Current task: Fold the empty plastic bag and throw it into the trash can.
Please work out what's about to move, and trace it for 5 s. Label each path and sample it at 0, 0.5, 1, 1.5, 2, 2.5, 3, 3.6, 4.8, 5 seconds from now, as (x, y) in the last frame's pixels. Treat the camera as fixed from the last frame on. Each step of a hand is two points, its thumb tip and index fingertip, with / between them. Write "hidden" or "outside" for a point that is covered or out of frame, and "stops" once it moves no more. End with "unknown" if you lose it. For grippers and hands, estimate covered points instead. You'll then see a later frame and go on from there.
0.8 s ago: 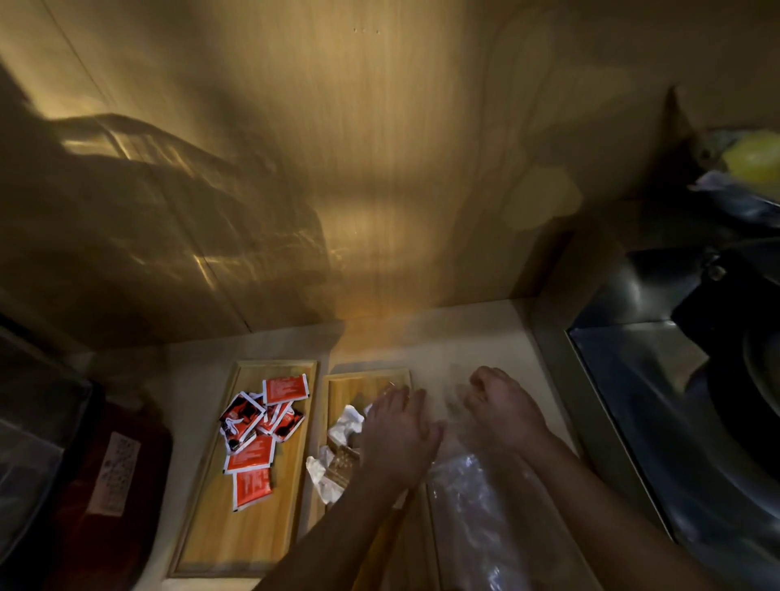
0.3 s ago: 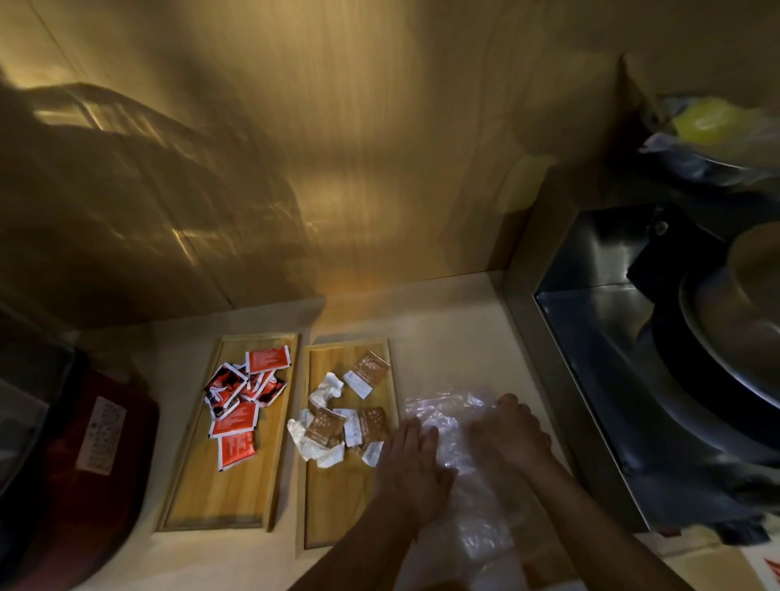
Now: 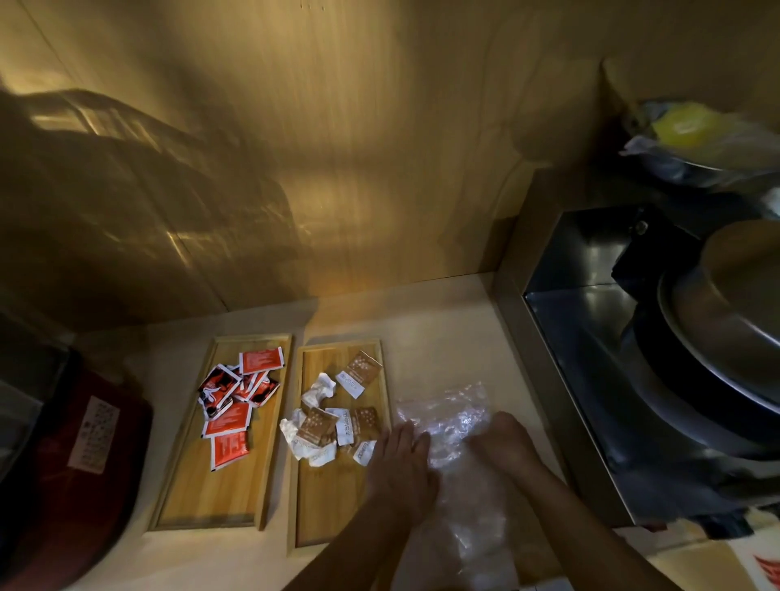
clear plastic zip bag: (456, 469) (456, 418) (434, 397) (405, 395) (396, 372) (394, 385) (400, 403) (384, 447) (360, 387) (314, 402)
left hand: (435, 464)/(426, 422) (430, 387)/(410, 376) (409, 364)/(401, 355) (350, 354)/(375, 352) (409, 438)/(394, 393) (378, 388)/(384, 386) (341, 399)/(369, 391) (342, 391)/(383, 419) (344, 419)/(341, 398) (286, 426)/(293, 410)
right hand: (466, 436)/(480, 426) (463, 380)/(471, 380) (452, 363)/(447, 364) (427, 384)/(424, 366) (432, 378)/(437, 368) (429, 377)/(417, 369) (442, 397)/(410, 371) (417, 408)/(406, 413) (396, 384)/(386, 368) (360, 389)/(350, 382)

